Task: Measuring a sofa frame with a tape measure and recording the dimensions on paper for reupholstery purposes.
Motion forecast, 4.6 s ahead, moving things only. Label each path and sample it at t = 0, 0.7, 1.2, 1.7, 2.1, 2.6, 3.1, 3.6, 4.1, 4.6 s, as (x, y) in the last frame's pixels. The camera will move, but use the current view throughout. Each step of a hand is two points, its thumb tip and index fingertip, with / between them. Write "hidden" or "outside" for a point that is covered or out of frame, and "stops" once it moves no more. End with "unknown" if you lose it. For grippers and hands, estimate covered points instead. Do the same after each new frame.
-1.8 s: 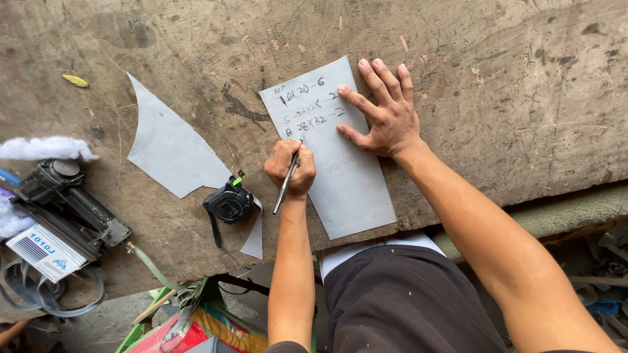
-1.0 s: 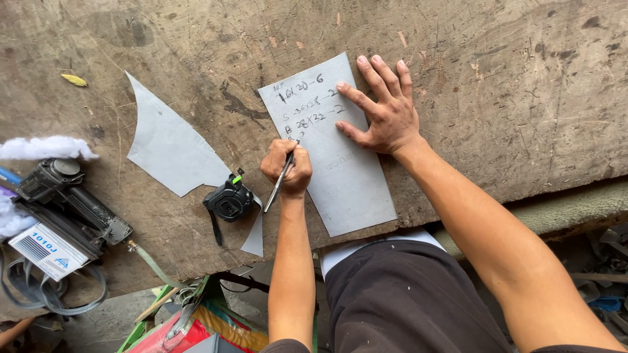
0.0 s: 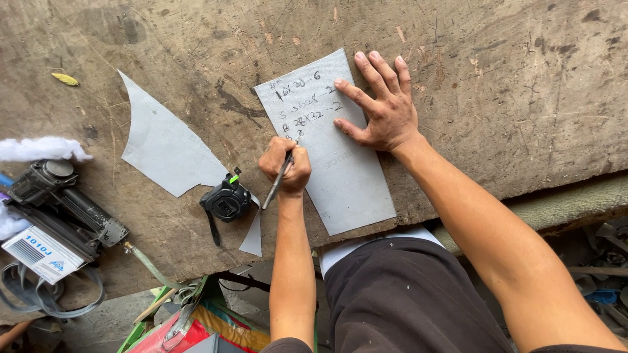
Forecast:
silver and black pen: (278, 178) (281, 179) (283, 180) (286, 178) (284, 178) (296, 174) (276, 176) (289, 176) (285, 175) (291, 183)
left hand: (293, 150)/(295, 152) (296, 146)/(300, 146) (294, 148)/(296, 147) (299, 144)/(302, 143) (300, 144)/(302, 144) (309, 138)/(310, 138) (299, 141)/(295, 139) (301, 141)/(303, 143) (304, 141)/(307, 144) (309, 145)/(308, 147)

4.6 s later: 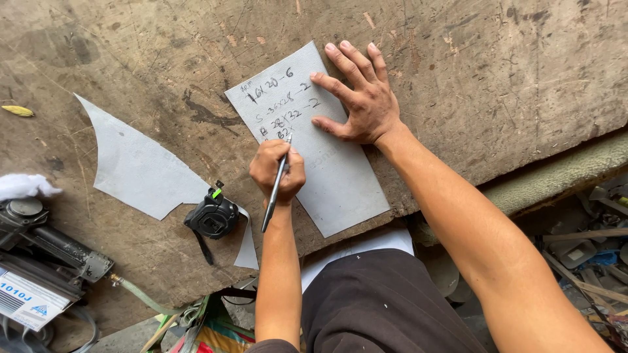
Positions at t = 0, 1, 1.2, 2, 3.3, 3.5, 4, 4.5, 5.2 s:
silver and black pen: (276, 189) (274, 177) (280, 178) (281, 174) (282, 174) (280, 176) (276, 176) stops
left hand: (289, 147)/(288, 150) (288, 139)/(289, 139) (289, 138)/(291, 139) (295, 136)/(297, 135) (292, 134)/(296, 138) (293, 139)/(296, 144) (290, 136)/(291, 137) (289, 138)/(292, 141) (284, 144)/(289, 149)

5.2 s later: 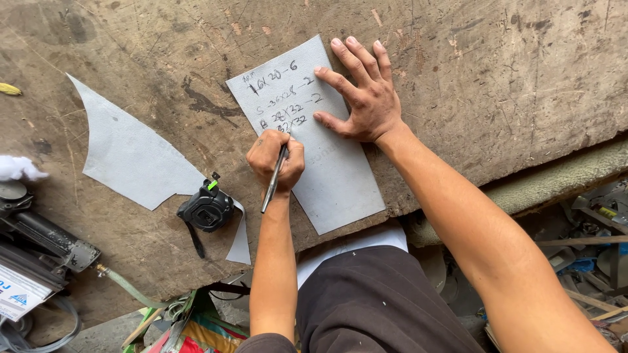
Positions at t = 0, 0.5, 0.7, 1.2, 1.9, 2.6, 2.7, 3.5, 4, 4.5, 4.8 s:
silver and black pen: (274, 176) (274, 175) (274, 172) (267, 180) (265, 180) (263, 183) (271, 177) (291, 168) (288, 169) (257, 184) (289, 175)
paper sheet with written measurements: (311, 135) (311, 135) (311, 135) (311, 135) (311, 135) (311, 135) (311, 135) (312, 137) (311, 137) (294, 145) (293, 145)
left hand: (286, 140)/(291, 145) (287, 136)/(289, 139) (290, 132)/(292, 134) (280, 139)/(280, 139) (282, 140)/(281, 139) (275, 141)/(276, 141) (283, 138)/(278, 136) (305, 131)/(304, 133) (302, 128)/(298, 129) (277, 143)/(275, 140) (294, 138)/(292, 142)
right hand: (312, 115)/(317, 71) (312, 115)/(316, 72) (312, 115)/(316, 72) (313, 114)/(317, 72) (314, 114)/(318, 72) (313, 112)/(317, 71) (315, 110)/(317, 70) (328, 96)/(321, 63) (328, 96)/(321, 65) (318, 103)/(320, 61) (316, 102)/(321, 61)

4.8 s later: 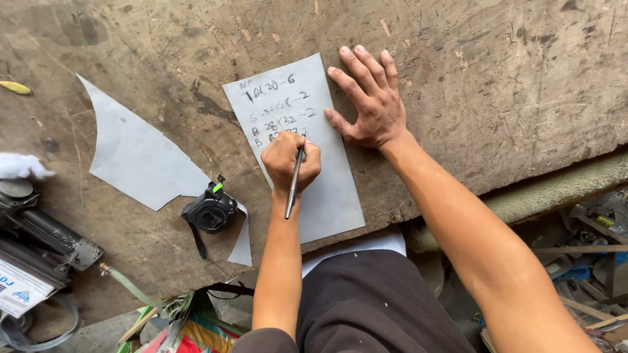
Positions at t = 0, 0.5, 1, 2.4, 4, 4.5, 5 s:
silver and black pen: (294, 179) (299, 180) (281, 173) (276, 174) (177, 156) (198, 127) (236, 222)
black tape measure with green tape: (211, 212) (211, 212) (211, 212) (211, 212) (211, 212) (220, 198) (283, 306)
left hand: (301, 144)/(300, 148) (297, 146)/(301, 151) (284, 139)/(277, 136) (302, 143)/(300, 146) unknown
right hand: (325, 110)/(330, 70) (325, 110)/(331, 71) (326, 108)/(331, 71) (327, 106)/(331, 70) (373, 274)/(374, 269) (349, 281)/(337, 271) (373, 329)/(357, 313)

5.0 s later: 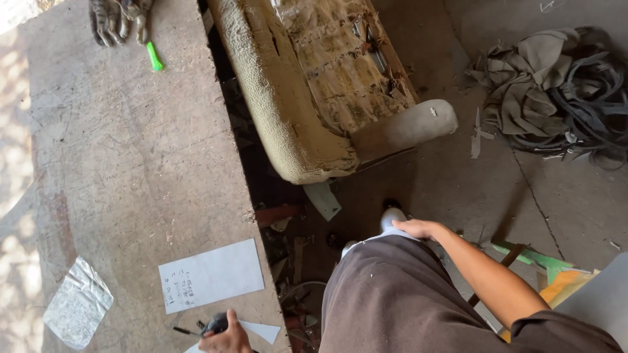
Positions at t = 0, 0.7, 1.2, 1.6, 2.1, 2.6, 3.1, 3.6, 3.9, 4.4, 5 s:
silver and black pen: (188, 332) (323, 232) (338, 168) (390, 109) (447, 102) (427, 71) outside outside outside outside outside
black tape measure with green tape: (218, 324) (344, 232) (358, 166) (429, 99) (488, 89) (466, 60) outside outside outside outside outside
left hand: (230, 306)/(213, 329) (356, 231)/(340, 243) (369, 173)/(353, 180) (429, 103)/(413, 118) (492, 97)/(474, 110) (465, 58)/(444, 76) outside outside outside outside outside
right hand: (391, 219)/(399, 227) (482, 117)/(453, 107) unknown

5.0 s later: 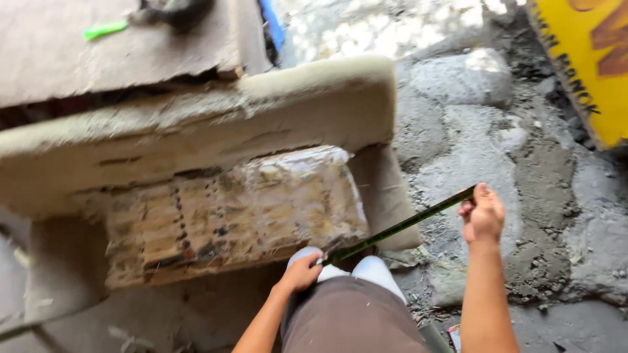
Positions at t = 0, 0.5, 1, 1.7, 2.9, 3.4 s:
silver and black pen: (331, 247) (336, 275) (335, 222) (346, 185) (308, 165) (249, 177)
black tape measure with green tape: (316, 263) (324, 292) (326, 239) (335, 197) (297, 176) (239, 180)
left hand: (320, 267)/(326, 258) (334, 287)/(329, 284) (334, 230)/(335, 236) (342, 190)/(343, 195) (303, 169)/(301, 174) (246, 173)/(243, 176)
right hand: (480, 183)/(480, 195) (459, 186)/(456, 194) (408, 124)/(399, 125) (396, 98)/(397, 95) (382, 97)/(387, 92) (387, 103)/(389, 105)

